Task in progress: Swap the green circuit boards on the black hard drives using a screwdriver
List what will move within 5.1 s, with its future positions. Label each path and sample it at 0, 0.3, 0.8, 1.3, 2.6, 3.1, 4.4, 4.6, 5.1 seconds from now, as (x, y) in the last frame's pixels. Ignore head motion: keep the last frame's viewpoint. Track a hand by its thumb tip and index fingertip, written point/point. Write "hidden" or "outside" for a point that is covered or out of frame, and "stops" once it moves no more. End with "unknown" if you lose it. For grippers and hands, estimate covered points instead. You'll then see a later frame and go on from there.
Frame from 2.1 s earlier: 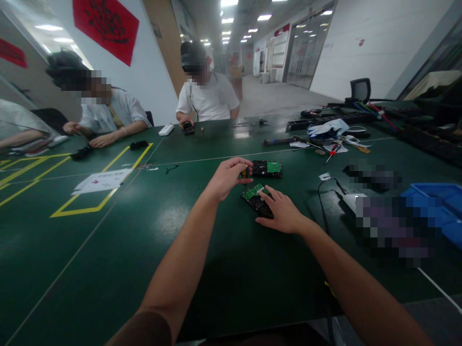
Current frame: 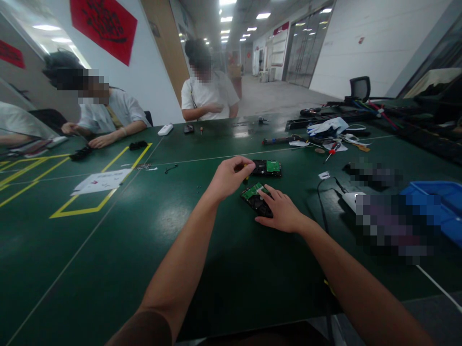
left hand: (252, 167)/(254, 168) (249, 166)/(251, 166) (246, 164)/(250, 163) (251, 166)/(248, 165) (247, 166)/(252, 161) (250, 169)/(252, 161) (248, 165)/(243, 164) (249, 166)/(246, 163) (243, 164)/(249, 163)

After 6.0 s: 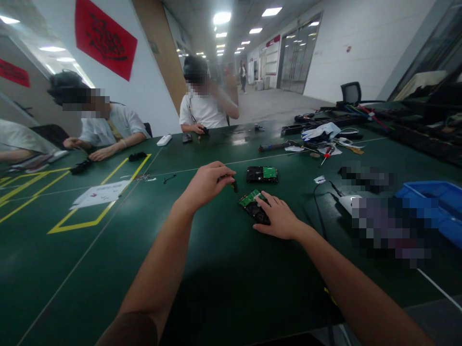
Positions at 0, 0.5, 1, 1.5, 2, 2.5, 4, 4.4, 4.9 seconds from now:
left hand: (234, 179)/(237, 176) (230, 182)/(231, 182) (229, 181)/(229, 182) (224, 181)/(231, 178) (226, 181)/(230, 183) (227, 185)/(233, 181) (232, 179)/(240, 172) (229, 179)/(239, 176) (238, 182)/(242, 176)

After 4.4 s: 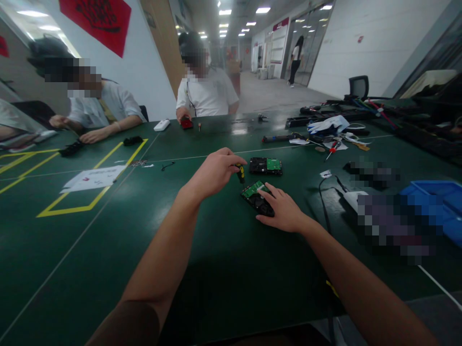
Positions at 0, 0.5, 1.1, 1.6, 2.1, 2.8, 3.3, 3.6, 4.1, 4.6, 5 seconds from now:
left hand: (237, 167)/(247, 164) (246, 171)/(251, 165) (245, 170)/(245, 167) (242, 167)/(250, 165) (246, 170)/(247, 171) (242, 166)/(247, 163) stops

